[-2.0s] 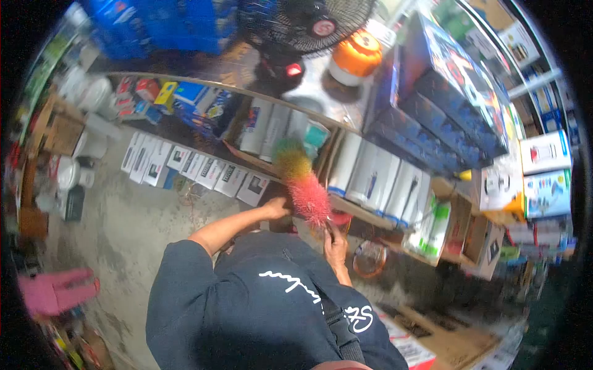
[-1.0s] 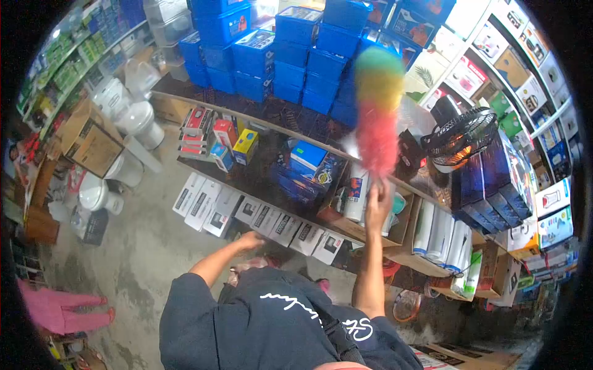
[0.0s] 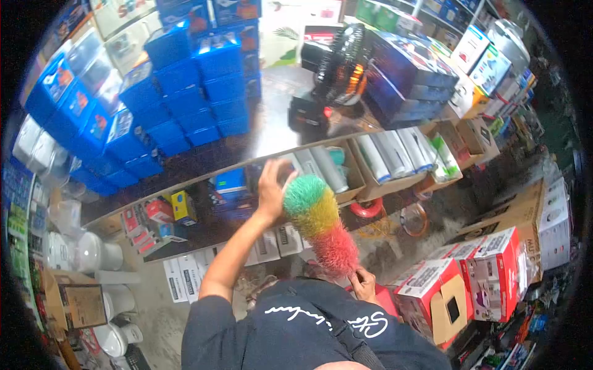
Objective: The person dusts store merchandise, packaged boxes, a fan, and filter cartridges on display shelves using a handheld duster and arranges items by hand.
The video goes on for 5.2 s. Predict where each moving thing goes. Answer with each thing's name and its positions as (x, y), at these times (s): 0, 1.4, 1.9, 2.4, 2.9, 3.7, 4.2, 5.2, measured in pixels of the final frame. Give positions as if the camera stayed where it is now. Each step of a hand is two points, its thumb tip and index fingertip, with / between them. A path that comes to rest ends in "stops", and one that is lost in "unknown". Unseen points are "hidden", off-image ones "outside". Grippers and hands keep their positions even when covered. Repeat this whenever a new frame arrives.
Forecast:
rainbow feather duster: (322, 225) (348, 171) (270, 211) (195, 194) (265, 181) (237, 262) (318, 349) (293, 245)
left hand: (296, 177)/(288, 163) (299, 154)/(293, 136) (256, 320)/(251, 319) (221, 305)/(216, 301) (210, 314)/(209, 314) (216, 338)/(217, 339) (279, 331)/(277, 316) (223, 314)/(224, 304)
right hand: (351, 276)/(351, 272) (369, 217)/(367, 210) (320, 237)/(315, 228) (229, 223)/(226, 212) (296, 223)/(295, 212) (267, 299)/(267, 290) outside/(323, 367) (283, 297)/(289, 290)

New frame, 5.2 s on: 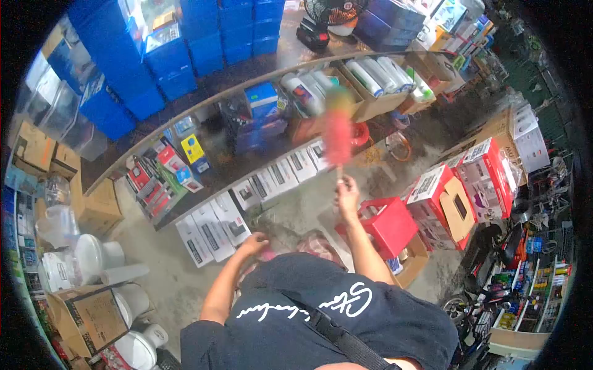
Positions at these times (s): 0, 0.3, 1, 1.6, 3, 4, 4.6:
rainbow feather duster: (338, 128) (342, 118) (301, 92) (327, 107) (345, 120) (350, 94) (349, 44)
left hand: (269, 243)/(264, 235) (281, 162)/(261, 143) (277, 95)/(245, 89) (274, 109)/(242, 97) (268, 102)/(240, 95) (270, 107)/(245, 92) (273, 106)/(246, 91)
right hand: (340, 181)/(341, 176) (355, 165)/(355, 160) (328, 116)/(321, 111) (364, 143)/(360, 136) (372, 162)/(372, 155) (369, 147)/(370, 135) (375, 77)/(371, 70)

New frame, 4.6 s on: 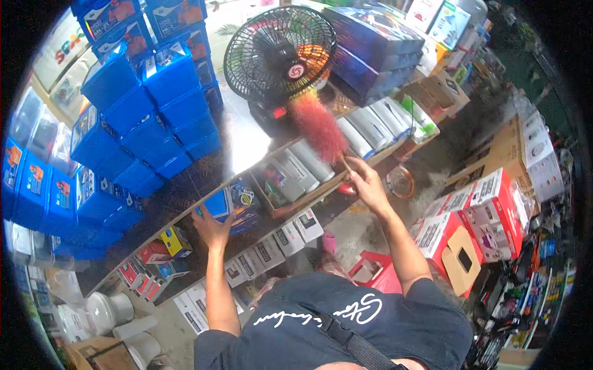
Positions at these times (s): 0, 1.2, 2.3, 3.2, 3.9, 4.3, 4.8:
rainbow feather duster: (315, 122) (412, 156) (366, 281) (363, 198) (320, 178) (324, 207) (412, 113)
left hand: (232, 216)/(199, 202) (333, 204)/(318, 182) (294, 273)/(287, 274) (330, 229)/(312, 214) (290, 240)/(282, 234) (292, 200)/(300, 195) (427, 127)/(413, 109)
right hand: (352, 173)/(348, 159) (436, 208)/(435, 204) (375, 306)/(376, 301) (393, 245)/(392, 246) (343, 204)/(343, 194) (363, 220)/(355, 213) (435, 148)/(432, 139)

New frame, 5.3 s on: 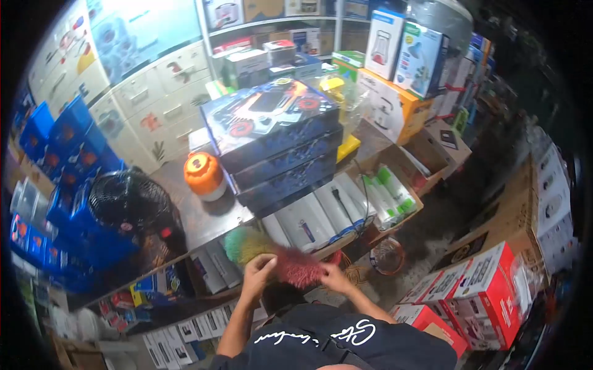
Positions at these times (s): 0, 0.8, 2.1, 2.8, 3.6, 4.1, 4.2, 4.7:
rainbow feather duster: (273, 256) (324, 236) (386, 138) (403, 163) (307, 244) (395, 217) (392, 213) (414, 221)
left hand: (274, 262)/(276, 258) (323, 252)/(328, 249) (374, 207)/(369, 209) (343, 244)/(340, 242) (287, 279)/(286, 276) (305, 278)/(303, 275) (314, 274)/(312, 270) (341, 267)/(337, 264)
right hand: (315, 275)/(311, 264) (371, 282)/(373, 278) (413, 190)/(410, 188) (419, 214)/(416, 211) (350, 286)/(351, 280) (390, 266)/(388, 267) (390, 256)/(389, 256) (403, 264)/(399, 266)

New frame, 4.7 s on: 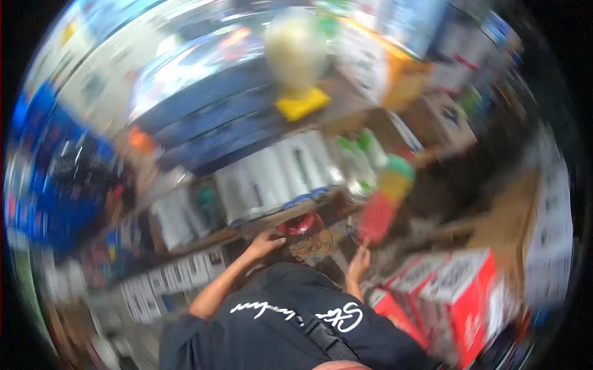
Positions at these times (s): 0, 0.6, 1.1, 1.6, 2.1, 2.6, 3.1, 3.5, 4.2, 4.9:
rainbow feather duster: (386, 201) (278, 167) (201, 232) (126, 269) (53, 240) (59, 254) (54, 250) (106, 292) (107, 291) (103, 278)
left hand: (284, 241)/(283, 235) (260, 272)/(254, 266) (209, 316)/(205, 312) (188, 346)/(186, 344) (164, 354)/(167, 354) (123, 327)/(125, 324) (104, 315)/(106, 311) (45, 278)/(42, 270) unknown
right hand: (363, 248)/(360, 249) (298, 234)/(294, 218) (218, 265)/(219, 262) (148, 293)/(151, 294) (77, 264)/(78, 267) (79, 275)/(79, 271) (69, 269)/(69, 264) (120, 321)/(121, 317) (119, 322)/(120, 320) (119, 310)/(120, 307)

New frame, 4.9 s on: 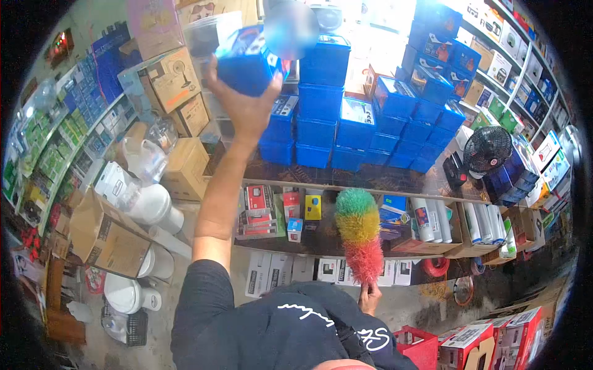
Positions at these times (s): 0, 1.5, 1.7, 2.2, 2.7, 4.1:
rainbow feather duster: (359, 236) (255, 195) (207, 183) (408, 270) (392, 212) (458, 285)
blue product box with printed picture: (250, 60) (275, 95) (275, 95) (275, 95) hidden hidden
left hand: (280, 79)/(220, 59) (218, 265)/(211, 254) (213, 271)/(209, 261) (274, 277)/(278, 267) (301, 286)/(302, 275) (469, 180)/(452, 158)
right hand: (366, 283)/(365, 280) (274, 238)/(276, 228) (241, 210)/(243, 203) (390, 308)/(396, 308) (391, 264)/(393, 259) (445, 318)/(443, 318)

